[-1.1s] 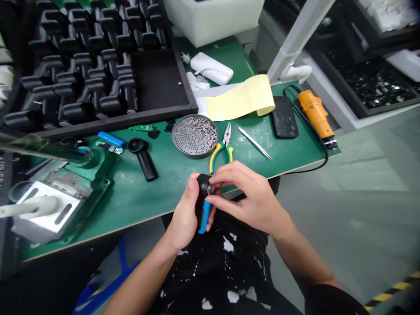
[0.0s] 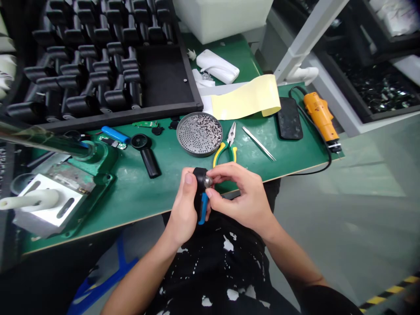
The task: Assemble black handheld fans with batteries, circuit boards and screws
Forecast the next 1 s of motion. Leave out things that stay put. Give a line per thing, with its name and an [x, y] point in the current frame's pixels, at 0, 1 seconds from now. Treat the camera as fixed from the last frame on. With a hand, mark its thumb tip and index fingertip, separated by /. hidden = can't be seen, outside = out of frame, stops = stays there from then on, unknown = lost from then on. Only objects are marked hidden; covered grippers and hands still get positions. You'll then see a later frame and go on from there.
black fan body with blue battery: [201, 192] [84, 234]
small round metal rotor cap: [208, 182] [161, 175]
left hand: [187, 172]/[204, 180] [51, 212]/[96, 195]
right hand: [211, 190]/[207, 175] [165, 187]/[156, 180]

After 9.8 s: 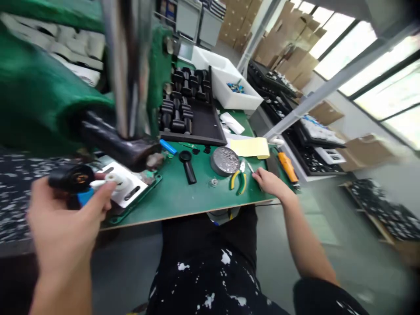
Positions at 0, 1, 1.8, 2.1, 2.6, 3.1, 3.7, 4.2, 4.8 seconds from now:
metal tweezers: [252, 171] [160, 167] [148, 168] [148, 169] [143, 180] [144, 183] [133, 176] [125, 186] [147, 203]
right hand: [256, 175]/[261, 178] [152, 175]/[134, 166] [135, 175]/[118, 172] [134, 178]/[119, 174] [130, 186]/[105, 184] [132, 188]/[101, 187] [118, 180]/[97, 182] [103, 184]/[95, 189] [135, 201]/[123, 201]

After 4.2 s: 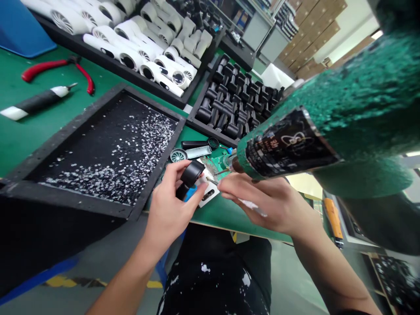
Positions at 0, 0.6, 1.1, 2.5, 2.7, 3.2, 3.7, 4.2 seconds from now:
metal tweezers: [239, 198] [234, 214] [236, 213] [242, 205] [241, 203] [245, 203] [250, 205] [249, 195]
right hand: [231, 193]/[218, 192] [228, 210]/[224, 208] [229, 209]/[225, 204] [237, 207]/[238, 200] [237, 206]/[238, 198] [235, 204]/[232, 196] [240, 204]/[238, 197] [238, 196]/[233, 190]

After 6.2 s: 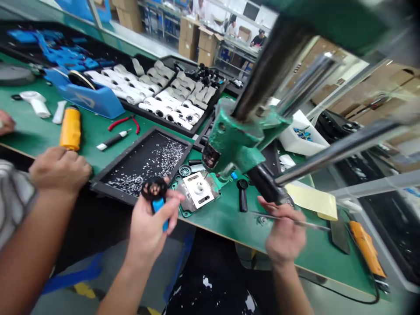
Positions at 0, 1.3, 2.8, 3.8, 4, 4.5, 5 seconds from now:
black fan body with blue battery: [157, 199] [303, 250] [348, 296] [323, 282] [322, 282] [315, 282] [305, 281]
metal tweezers: [290, 220] [366, 255] hidden hidden hidden hidden hidden
left hand: [182, 196]/[169, 183] [328, 259]/[311, 244] outside/[346, 274] [339, 301]/[321, 263] [338, 302]/[320, 262] [323, 299]/[322, 268] [312, 299]/[312, 269]
right hand: [283, 219]/[276, 216] [313, 268]/[326, 265] outside [341, 292]/[350, 289] [341, 289]/[347, 287] [338, 292]/[342, 290] [326, 290]/[330, 290]

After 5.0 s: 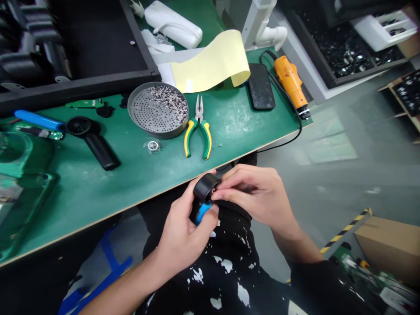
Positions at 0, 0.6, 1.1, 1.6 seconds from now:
black fan body with blue battery: [205, 197] [130, 210] [86, 249] [68, 279]
left hand: [215, 208]/[213, 174] [145, 218]/[134, 180] [98, 253]/[103, 189] [86, 289]/[86, 241]
right hand: [215, 198]/[219, 195] [135, 220]/[127, 211] [147, 210]/[109, 211] [47, 278]/outside

